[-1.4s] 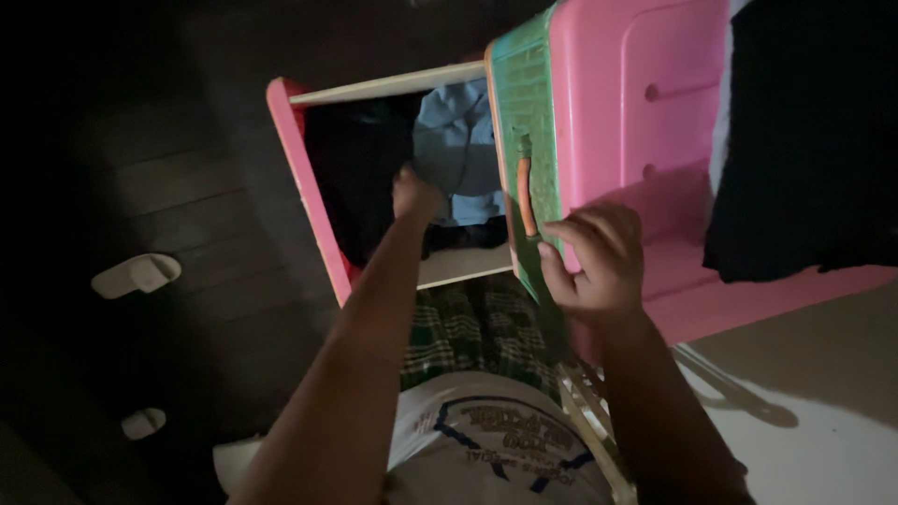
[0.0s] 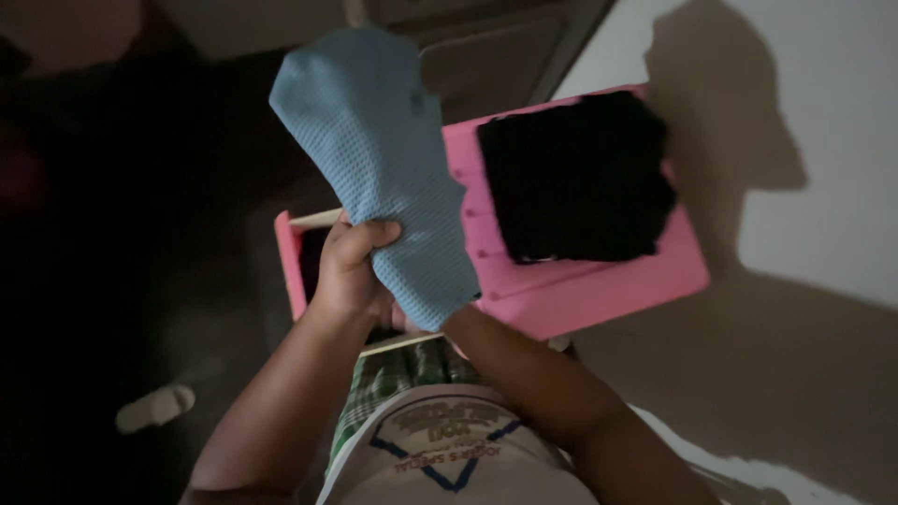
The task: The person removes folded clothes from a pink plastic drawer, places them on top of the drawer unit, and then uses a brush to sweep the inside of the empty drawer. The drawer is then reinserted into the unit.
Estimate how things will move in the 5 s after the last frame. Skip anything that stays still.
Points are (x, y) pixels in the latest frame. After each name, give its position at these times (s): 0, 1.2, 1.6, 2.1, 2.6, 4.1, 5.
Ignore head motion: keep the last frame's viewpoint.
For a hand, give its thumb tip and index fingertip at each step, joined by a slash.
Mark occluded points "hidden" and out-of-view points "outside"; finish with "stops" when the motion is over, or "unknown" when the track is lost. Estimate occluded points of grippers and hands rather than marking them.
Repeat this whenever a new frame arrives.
light blue garment: (382, 168) (652, 158) (652, 158) (652, 158) (652, 158) (652, 158) (617, 83)
dark navy garment with small label: hidden (361, 239) (377, 239) (390, 232) (503, 103) (578, 156) (640, 140)
plain black folded garment: (575, 180) (575, 180) (575, 180) (575, 180) (575, 180) (575, 180) (572, 87)
left hand: (391, 227)/(409, 187) (370, 262)/(343, 268) (398, 270)/(352, 266) (394, 261)/(384, 247) (475, 160)/(476, 127) (388, 281)/(351, 282) (395, 271)/(381, 262)
right hand: (382, 246)/(359, 251) (473, 230)/(475, 207) (472, 197)/(469, 175) (468, 208)/(465, 185) (514, 169)/(539, 137) (487, 188)/(495, 172) (548, 146)/(572, 120)

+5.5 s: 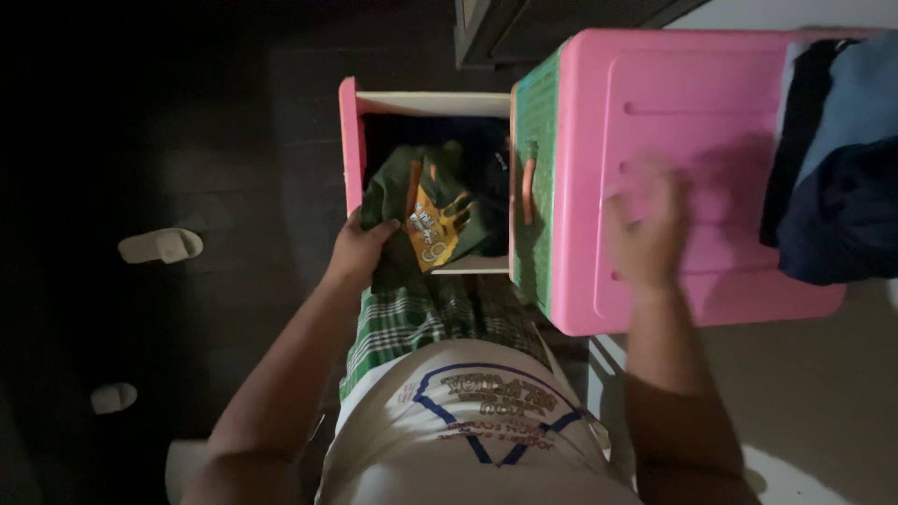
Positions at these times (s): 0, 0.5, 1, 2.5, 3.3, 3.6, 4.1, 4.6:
green shirt with orange print: (424, 210) (559, 182) (564, 220) (678, 102) stops
black Under Armour garment: (488, 182) hidden hidden (448, 191) (456, 174) (453, 169) (375, 183) (537, 228)
left hand: (393, 221)/(384, 203) (498, 288)/(495, 213) (553, 252)/(561, 194) (428, 219)/(429, 213) (458, 182)/(433, 178) (447, 185)/(429, 169) (382, 207)/(354, 167) (513, 358)/(504, 307)
right hand: (611, 190)/(637, 158) (585, 271)/(583, 231) (599, 320)/(615, 288) (513, 173)/(543, 120) (525, 142)/(534, 106) (527, 147)/(535, 116) (519, 167)/(531, 141) (548, 299)/(510, 291)

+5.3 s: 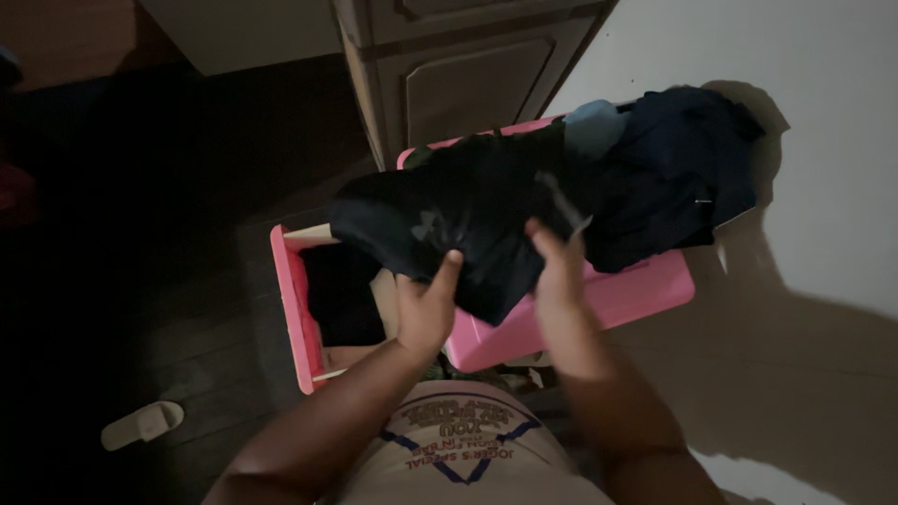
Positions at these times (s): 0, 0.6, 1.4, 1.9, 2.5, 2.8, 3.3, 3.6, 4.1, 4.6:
black Under Armour garment: (470, 224) (481, 216) (512, 186) stops
brown plaid garment: (411, 281) (411, 281) (411, 281) (416, 284) (385, 281) (356, 274) (448, 231) (509, 163) (552, 134) (552, 134)
navy blue garment: (341, 292) (341, 292) (341, 292) (341, 292) (341, 292) (341, 292) (341, 292) (341, 292) (341, 292) (383, 213)
left hand: (460, 255)/(453, 243) (413, 315)/(421, 308) (424, 307)/(421, 296) (425, 290)/(414, 288) (373, 297)/(370, 286) (321, 293)/(331, 278) (378, 244)/(395, 212) (429, 80)/(421, 63) (352, 245)/(335, 243) (370, 230)/(333, 229)
right hand: (533, 226)/(541, 197) (529, 186)/(542, 159) (472, 177)/(495, 143) (457, 175)/(473, 142) (458, 191)/(470, 159) (465, 203)/(471, 175) (550, 223)/(534, 211) (570, 204)/(574, 200) (467, 176)/(483, 127) (432, 164)/(439, 144)

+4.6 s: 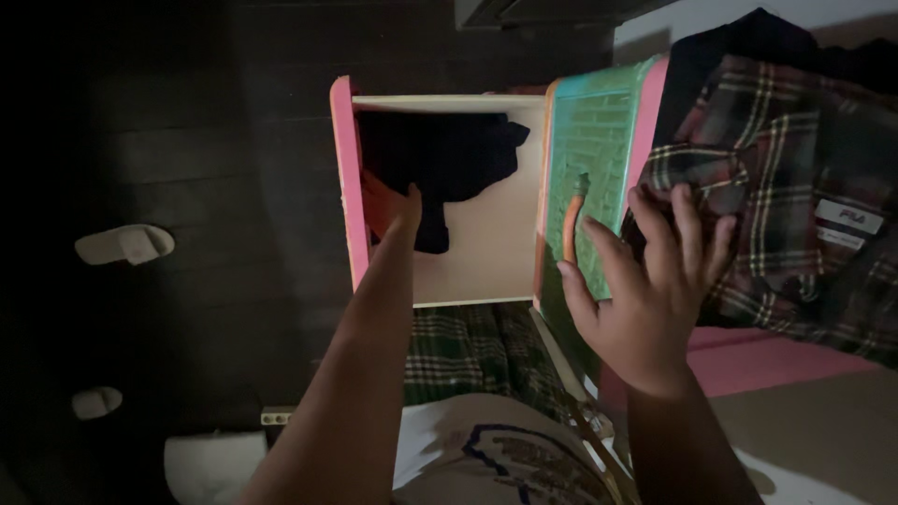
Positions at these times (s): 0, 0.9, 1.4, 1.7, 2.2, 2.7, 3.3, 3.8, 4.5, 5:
navy blue garment: (432, 166) (453, 177) (393, 252) (710, 144) (839, 220) (766, 149) (720, 132) stops
cream plastic drawer with pink front: (442, 199) (442, 199) (442, 199) (442, 199) (442, 199) (442, 199) (408, 188) (398, 142) (335, 139) (266, 184)
left hand: (410, 186)/(358, 171) (427, 198)/(421, 196) (382, 288)/(381, 233) outside/(776, 445) (789, 409)/outside (725, 367)/(856, 357) (385, 240)/(362, 182) (335, 198)/(301, 182) (214, 190)/(195, 179) (108, 293)/(113, 285)
right hand: (565, 261)/(591, 227) (565, 301)/(581, 261) (557, 396)/(548, 336) (703, 254)/(637, 197) outside/(870, 301) (849, 329)/(893, 274) (719, 331)/(854, 293) (516, 261)/(555, 218) (518, 279)/(543, 251) (351, 346)/(357, 294)

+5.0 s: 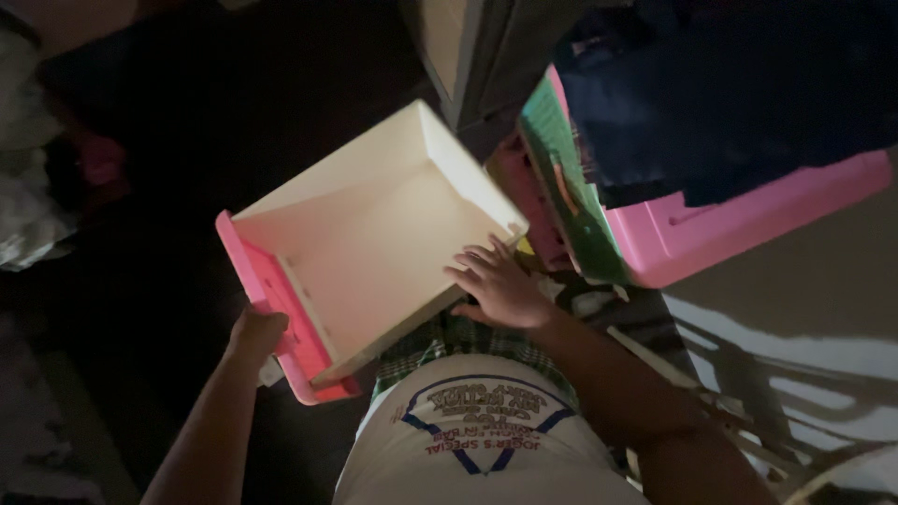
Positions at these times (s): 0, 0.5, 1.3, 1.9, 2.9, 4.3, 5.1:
cream plastic drawer with pink front: (368, 250) (426, 245) (441, 324) (462, 347) (557, 382) (521, 383) (495, 319)
hand brush with dark bristles: hidden hidden hidden hidden (769, 465) hidden (532, 300)
left hand: (283, 320)/(284, 317) (290, 304)/(286, 292) (381, 360)/(372, 348) (424, 376)/(413, 363) (558, 391)/(533, 380) (507, 423)/(501, 413) (423, 355)/(438, 339)
right hand: (456, 305)/(454, 267) (418, 318)/(482, 277) (440, 355)/(464, 320) (659, 451)/(670, 453) (719, 467)/(720, 464) outside (631, 382)/(609, 340)

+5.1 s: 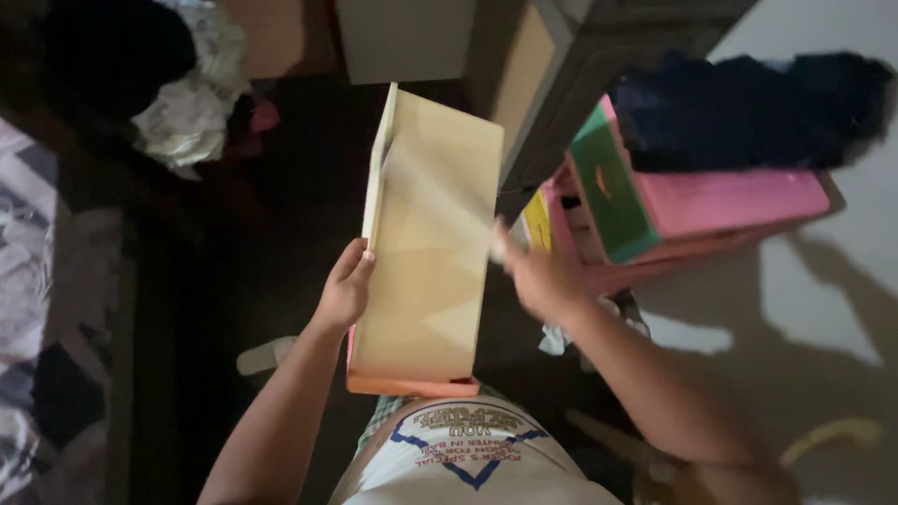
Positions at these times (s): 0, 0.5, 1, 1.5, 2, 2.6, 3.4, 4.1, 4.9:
cream plastic drawer with pink front: (428, 241) (435, 235) (429, 229) (394, 241) (428, 236) (429, 241) (423, 243) (417, 220) (347, 217)
hand brush with dark bristles: (449, 203) (476, 97) (453, 194) (427, 283) (395, 179) (395, 161) (402, 209) (456, 137) (488, 259)
left hand: (370, 252)/(383, 247) (391, 257)/(402, 252) (393, 251)/(402, 250) (376, 251)/(371, 243) (404, 242)/(405, 255) (416, 249)/(409, 259) (413, 255)/(404, 267) (394, 247)/(394, 245) (322, 256)/(328, 247)
right hand: (519, 267)/(499, 228) (538, 162)/(535, 147) (536, 213)/(522, 203) (506, 325)/(483, 303) (440, 236)/(435, 227) (440, 214)/(442, 218) (463, 257)/(461, 253) (538, 196)/(532, 191) (552, 205)/(526, 200)

